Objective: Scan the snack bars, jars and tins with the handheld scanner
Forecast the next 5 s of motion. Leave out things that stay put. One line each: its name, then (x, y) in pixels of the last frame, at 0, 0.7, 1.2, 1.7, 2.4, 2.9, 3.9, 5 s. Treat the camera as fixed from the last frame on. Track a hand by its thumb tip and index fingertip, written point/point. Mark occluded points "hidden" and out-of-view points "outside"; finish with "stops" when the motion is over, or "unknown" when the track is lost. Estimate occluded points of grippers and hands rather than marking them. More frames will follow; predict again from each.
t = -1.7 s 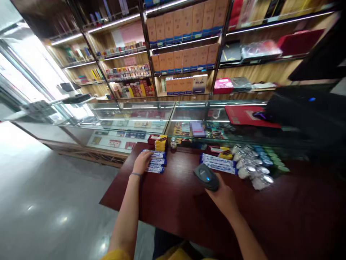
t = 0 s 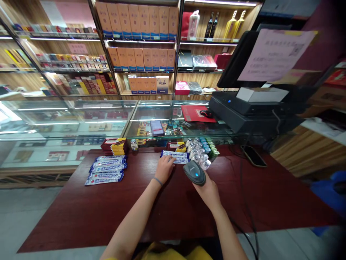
dark gray handheld barcode scanner: (195, 173) (198, 173) (187, 178) (187, 177) (167, 174) (166, 175) (196, 174) (200, 175)
blue and white snack bar: (177, 161) (169, 159) (166, 162) (161, 159) (107, 170) stops
blue and white snack bar: (177, 158) (177, 158) (177, 158) (177, 158) (177, 158) (177, 158) (177, 158) (178, 167)
left hand: (174, 165)/(176, 160) (167, 159)/(169, 161) (164, 162)/(165, 163) (161, 159)/(163, 157) (102, 174)/(108, 166) (101, 175)/(108, 167) (167, 162)/(170, 156) (176, 171)/(175, 168)
right hand: (194, 180)/(197, 171) (196, 179)/(201, 169) (188, 186)/(189, 178) (187, 184)/(190, 174) (168, 181)/(170, 172) (166, 182)/(169, 172) (195, 182)/(198, 172) (200, 182)/(202, 175)

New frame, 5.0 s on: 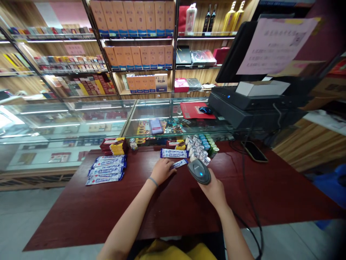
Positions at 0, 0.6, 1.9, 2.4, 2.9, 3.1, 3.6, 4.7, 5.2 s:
dark gray handheld barcode scanner: (200, 172) (193, 173) (165, 171) (165, 171) (173, 172) (181, 172) (200, 174) (187, 177) (183, 175)
blue and white snack bar: (178, 165) (163, 162) (112, 159) (107, 158) stops
blue and white snack bar: (174, 155) (174, 155) (174, 155) (174, 155) (174, 155) (174, 155) (177, 156) (160, 160) (155, 151)
left hand: (175, 169)/(175, 166) (161, 160)/(164, 162) (108, 161)/(110, 160) (106, 161)/(109, 159) (128, 157)/(130, 153) (149, 157)/(151, 152) (174, 158)/(176, 152) (159, 158)/(163, 160) (155, 152)/(156, 150)
right hand: (199, 179)/(202, 172) (193, 180)/(196, 168) (166, 178)/(168, 170) (165, 179)/(167, 170) (173, 179)/(173, 172) (182, 178)/(182, 170) (200, 179)/(200, 173) (189, 183)/(189, 178) (184, 182)/(184, 175)

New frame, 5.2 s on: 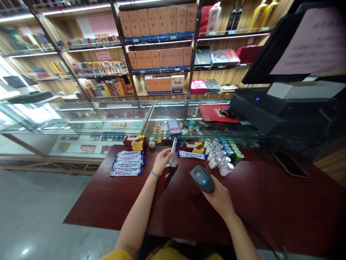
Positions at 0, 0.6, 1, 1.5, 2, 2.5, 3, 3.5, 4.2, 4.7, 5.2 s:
dark gray handheld barcode scanner: (202, 179) (186, 174) (184, 174) (188, 174) (209, 176) (220, 178) (218, 179) (201, 179) (187, 173) (172, 175) (174, 175)
blue and white snack bar: (173, 152) (133, 154) (134, 154) hidden hidden hidden hidden hidden hidden hidden hidden
blue and white snack bar: (192, 156) (192, 156) (192, 156) (192, 156) (192, 156) (196, 156) (188, 153) (175, 158) (159, 148) (129, 154) (130, 153)
left hand: (173, 153)/(174, 150) (130, 157)/(133, 152) (128, 156)/(132, 151) (136, 156)/(139, 151) (179, 158)/(181, 152) (191, 161)/(194, 155) (182, 158)/(184, 156) (175, 159)/(176, 158) (156, 158)/(156, 154) (120, 164)/(127, 159) (124, 163)/(129, 159)
right hand: (203, 186)/(203, 179) (187, 180)/(188, 173) (186, 180)/(186, 173) (190, 180)/(190, 173) (210, 183)/(211, 175) (222, 186)/(222, 177) (219, 185)/(219, 177) (203, 186)/(203, 179) (189, 180)/(190, 173) (175, 181)/(174, 174) (176, 181)/(175, 173)

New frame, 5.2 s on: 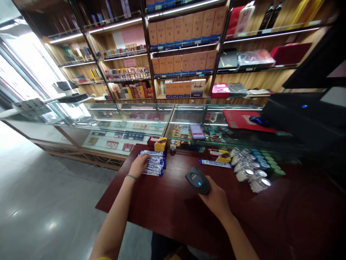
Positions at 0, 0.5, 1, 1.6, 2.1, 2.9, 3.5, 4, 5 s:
dark gray handheld barcode scanner: (198, 181) (226, 184) (253, 192) (248, 192) (235, 191) (218, 184) (206, 182) (212, 181) (251, 188)
blue and white snack bar: (215, 163) (215, 163) (216, 164) (209, 163) (202, 165) (174, 151) (153, 154) (156, 153) (156, 153)
left hand: (147, 162)/(151, 159) (185, 161)/(186, 155) (213, 167)/(216, 162) (204, 165)/(204, 168) (199, 167)/(199, 169) (167, 157)/(169, 150) (146, 159)/(150, 155) (151, 158)/(153, 153) (219, 163)/(225, 155)
right hand: (200, 188)/(200, 179) (228, 193)/(230, 186) (255, 201)/(258, 189) (250, 200)/(251, 190) (237, 200)/(237, 194) (220, 193)/(220, 186) (208, 188)/(209, 184) (213, 188)/(214, 183) (252, 195)/(254, 184)

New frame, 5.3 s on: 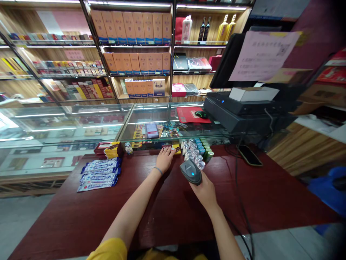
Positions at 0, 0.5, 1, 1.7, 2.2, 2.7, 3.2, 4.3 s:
dark gray handheld barcode scanner: (191, 172) (192, 172) (176, 181) (168, 180) (167, 179) (172, 177) (171, 177) (198, 173)
yellow and maroon snack pack: (172, 147) (165, 153) (152, 159) (143, 155) (143, 155) (107, 148) (109, 146) (108, 144)
left hand: (172, 157)/(176, 151) (161, 157)/(161, 152) (150, 161)/(150, 158) (146, 160)/(142, 156) (144, 159)/(141, 156) (108, 150)/(109, 144) (106, 153)/(112, 147) (175, 158)/(177, 149)
right hand: (191, 179)/(193, 169) (192, 178)/(195, 168) (179, 188)/(179, 174) (170, 187)/(169, 176) (169, 186)/(169, 179) (171, 184)/(173, 176) (171, 184)/(173, 177) (198, 179)/(200, 177)

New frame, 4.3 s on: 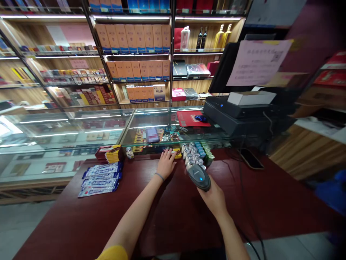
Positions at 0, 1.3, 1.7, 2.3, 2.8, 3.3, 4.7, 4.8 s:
dark gray handheld barcode scanner: (199, 177) (177, 181) (171, 184) (174, 181) (161, 178) (162, 177) (200, 177) (200, 178)
yellow and maroon snack pack: (174, 152) (149, 161) (148, 160) (139, 156) (108, 150) stops
left hand: (176, 162)/(177, 153) (147, 163)/(144, 161) (146, 162)/(144, 162) (135, 157)/(134, 155) (106, 154)/(111, 149) (114, 157)/(116, 149) (177, 162)/(179, 158) (177, 161)/(178, 158)
right hand: (199, 184)/(201, 181) (180, 188)/(181, 178) (175, 191)/(174, 185) (175, 188)/(175, 182) (161, 185)/(163, 179) (162, 184)/(164, 179) (202, 184)/(203, 180) (201, 184)/(203, 180)

